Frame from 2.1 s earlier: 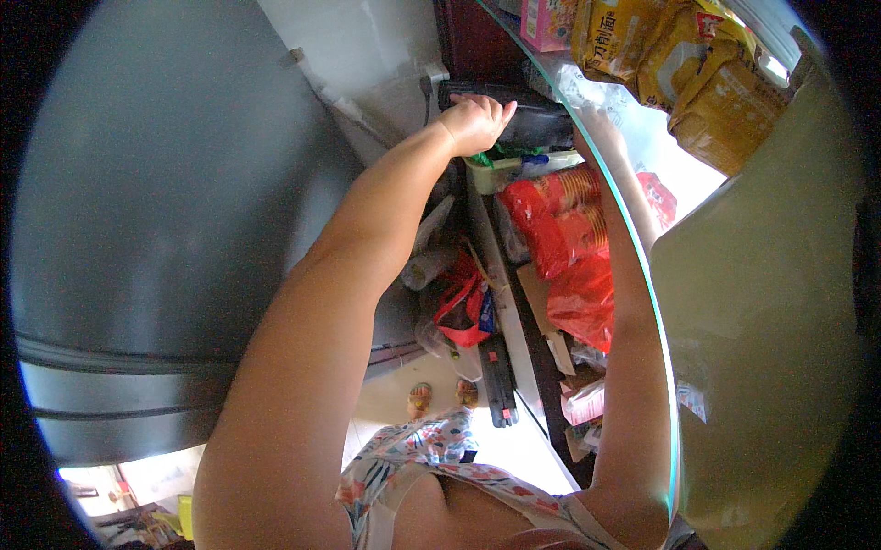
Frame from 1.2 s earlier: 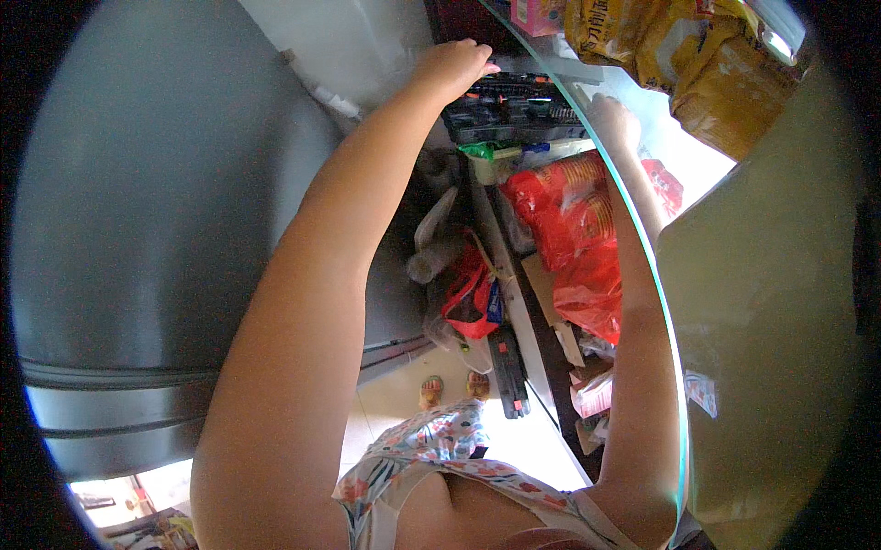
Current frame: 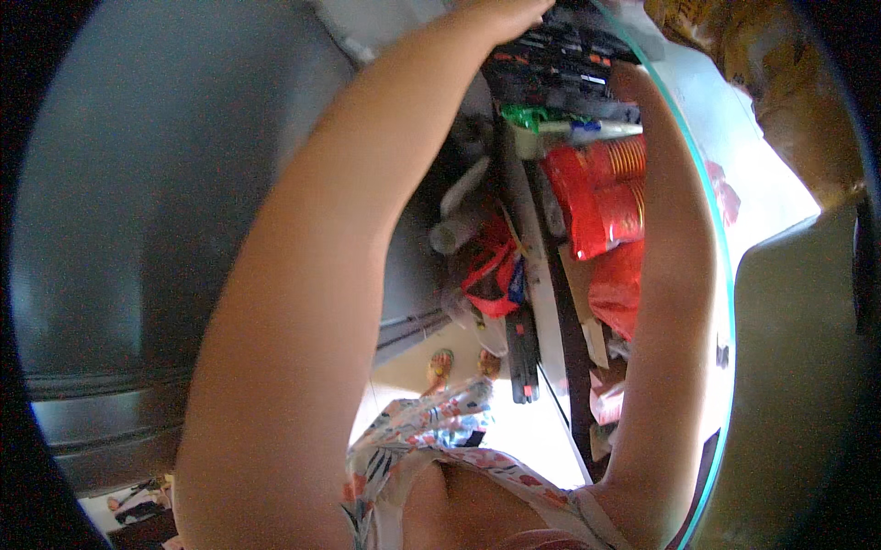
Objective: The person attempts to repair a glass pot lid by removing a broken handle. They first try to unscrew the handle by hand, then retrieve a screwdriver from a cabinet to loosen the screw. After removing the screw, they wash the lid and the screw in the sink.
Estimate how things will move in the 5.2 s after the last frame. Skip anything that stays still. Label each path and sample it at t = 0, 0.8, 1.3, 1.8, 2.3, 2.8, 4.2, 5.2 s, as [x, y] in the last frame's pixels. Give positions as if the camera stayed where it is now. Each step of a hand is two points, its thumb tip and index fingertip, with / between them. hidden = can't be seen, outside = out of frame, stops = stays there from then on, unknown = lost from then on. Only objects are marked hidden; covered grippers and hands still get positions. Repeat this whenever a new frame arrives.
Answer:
black plastic tool case: [557, 60] [544, 56] [558, 53] [566, 81] [558, 78] [633, 259] hidden hidden
black and orange screwdriver: hidden hidden hidden [649, 156] [566, 374] outside hidden hidden
left hand: [530, 21]/[523, 12] [526, 13]/[525, 11] [528, 9]/[530, 6] [548, 103]/[553, 63] [543, 85]/[548, 61] [597, 350]/[623, 325] [819, 404]/[820, 403] unknown
right hand: [599, 78]/[600, 81] [588, 65]/[592, 52] [609, 72]/[610, 58] [660, 168]/[676, 166] [551, 415]/[570, 396] outside [805, 472]/[805, 467] unknown

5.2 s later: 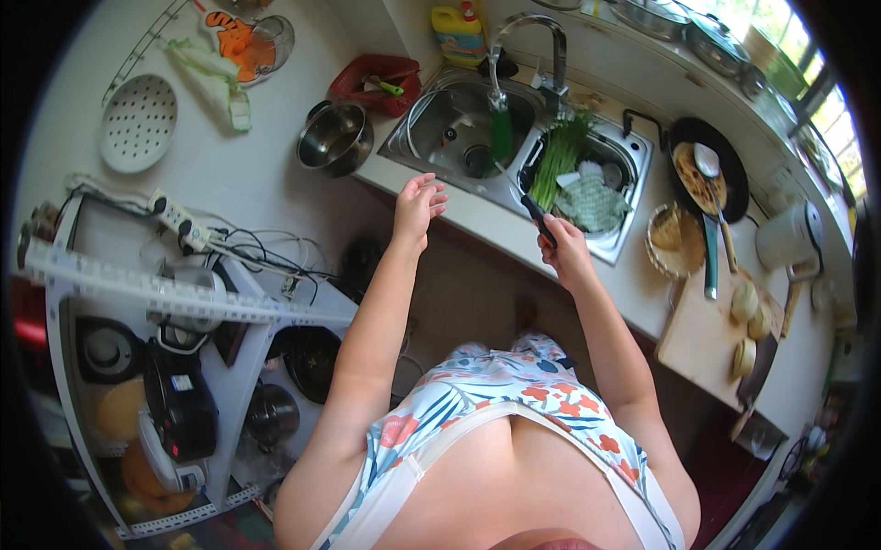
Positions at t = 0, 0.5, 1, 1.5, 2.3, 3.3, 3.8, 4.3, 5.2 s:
black and orange screwdriver: [529, 203] [484, 147] [481, 151] [482, 152] [479, 138] [495, 140] stops
left hand: [432, 185]/[434, 176] [418, 131]/[406, 124] [422, 142]/[409, 135] [422, 139]/[409, 133] [421, 134]/[412, 132] [445, 144]/[450, 160] [457, 143]/[461, 154] stops
right hand: [548, 216]/[540, 227] [487, 146]/[491, 155] [485, 149]/[494, 158] [485, 149]/[495, 159] [485, 133]/[493, 144] [502, 133]/[509, 145] [499, 133]/[504, 144] [502, 127]/[508, 135] [505, 129]/[509, 130]

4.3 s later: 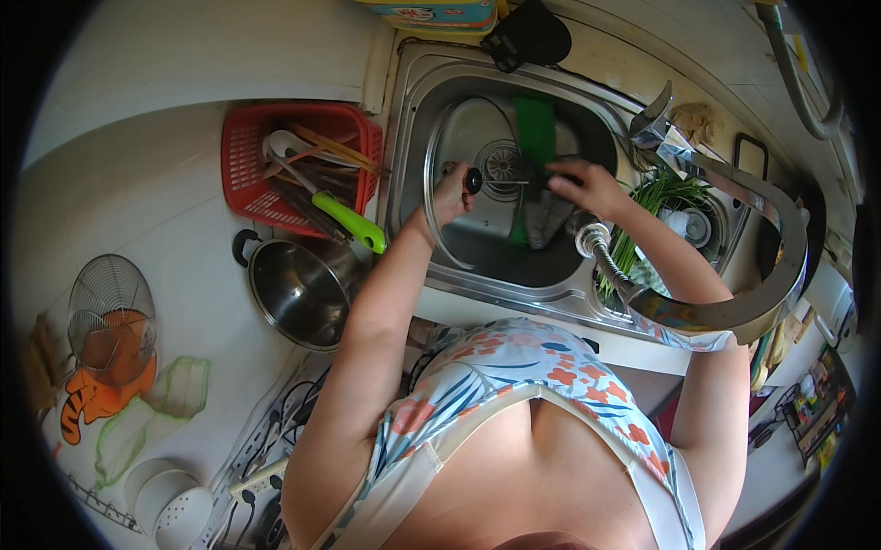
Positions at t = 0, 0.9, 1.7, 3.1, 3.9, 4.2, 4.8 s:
right hand: [555, 180]/[556, 166] [559, 180]/[558, 161] [570, 168]/[568, 170] [558, 176]/[560, 176] [560, 204]/[561, 183] [551, 190]/[543, 166] [556, 203]/[555, 180]

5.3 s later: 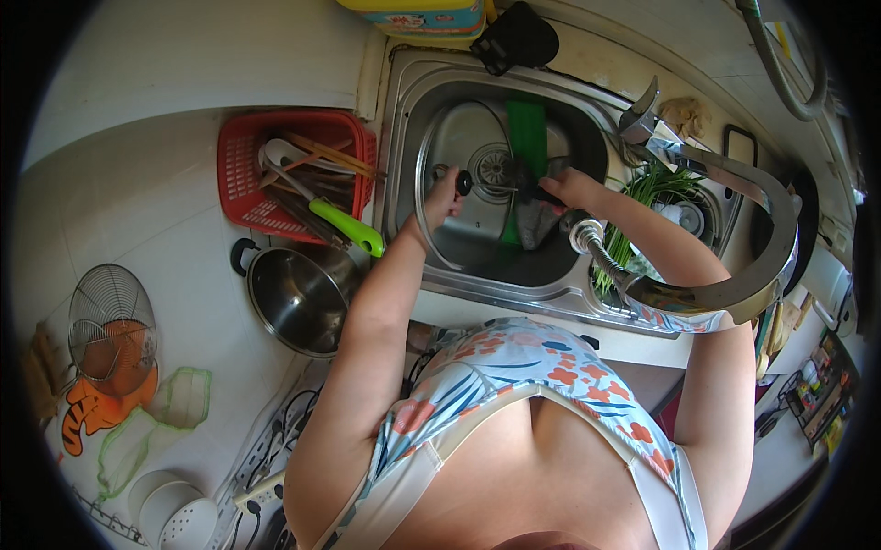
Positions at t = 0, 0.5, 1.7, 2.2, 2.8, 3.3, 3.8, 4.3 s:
right hand: [540, 187]/[544, 196] [546, 198]/[547, 180] [549, 181]/[546, 189] [548, 204]/[547, 184] [535, 192]/[541, 211] [529, 203]/[540, 202] [540, 193]/[542, 177] [547, 204]/[551, 191]

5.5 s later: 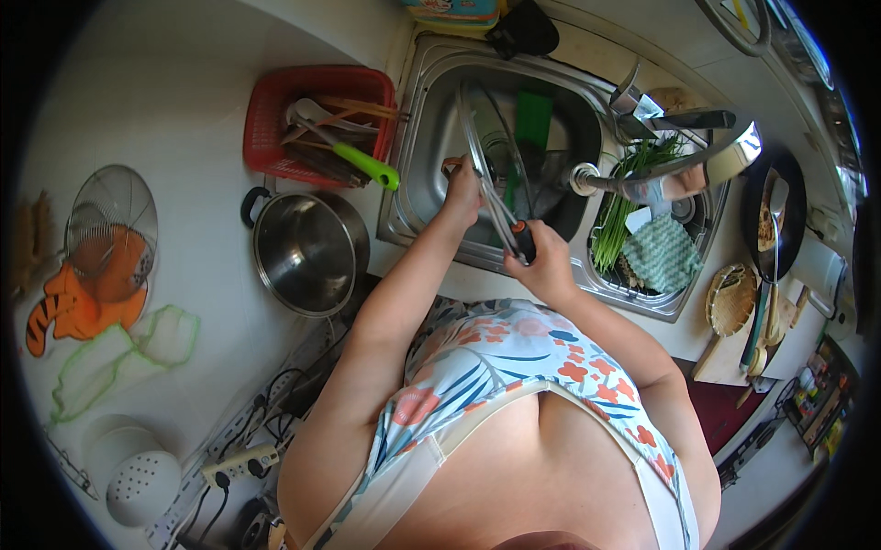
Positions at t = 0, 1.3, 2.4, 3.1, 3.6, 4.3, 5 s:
black and orange screwdriver: [520, 230] [609, 316] [742, 386] [749, 383] [748, 375] [741, 382] [709, 355]
glass pot lid: [491, 165] [552, 236] [726, 342] [737, 341] [739, 335] [732, 345] [682, 306]
black and copper knob piece: [452, 168] [443, 235] [648, 293] [664, 242] [679, 236] [677, 237] [692, 267]
left hand: [470, 150]/[489, 168] [432, 190]/[460, 199] [633, 250]/[643, 271] [652, 211]/[650, 221] [672, 210]/[666, 218] [667, 233]/[661, 214] [655, 264]/[645, 265]
right hand: [509, 255]/[520, 229] [570, 341]/[591, 323] [714, 406]/[724, 386] [724, 403]/[732, 382] [722, 391]/[732, 376] [714, 398]/[724, 385] [670, 379]/[689, 355]

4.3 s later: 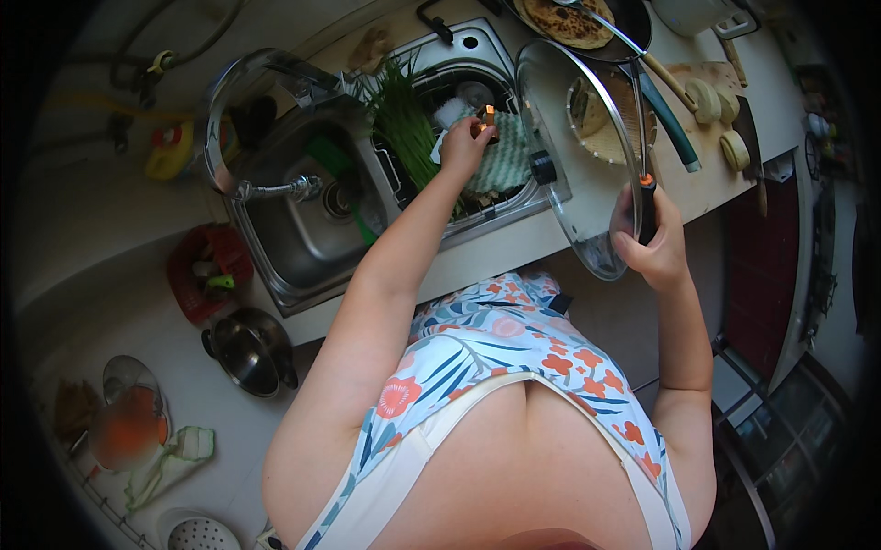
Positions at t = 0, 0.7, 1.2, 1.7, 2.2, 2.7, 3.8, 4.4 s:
black and orange screwdriver: [646, 184] [486, 207] [476, 237] [471, 242] [478, 238] [485, 235] [446, 246] [469, 247]
glass pot lid: [575, 159] [449, 188] [373, 200] [361, 203] [361, 202] [396, 198] [349, 205] [357, 210]
black and copper knob piece: [486, 125] [479, 137] [472, 152] stops
left hand: [490, 128]/[474, 120] [415, 178]/[427, 184] [362, 179]/[386, 194] [354, 177]/[381, 191] [351, 177]/[379, 190] [359, 173]/[383, 179] [341, 177]/[363, 191] [334, 179]/[364, 194]
right hand: [618, 238]/[624, 210] [466, 273]/[463, 230] [500, 263]/[482, 224] [497, 267]/[485, 233] [503, 262]/[497, 235] [512, 239]/[498, 246] [492, 276]/[462, 230] [489, 259]/[509, 259]

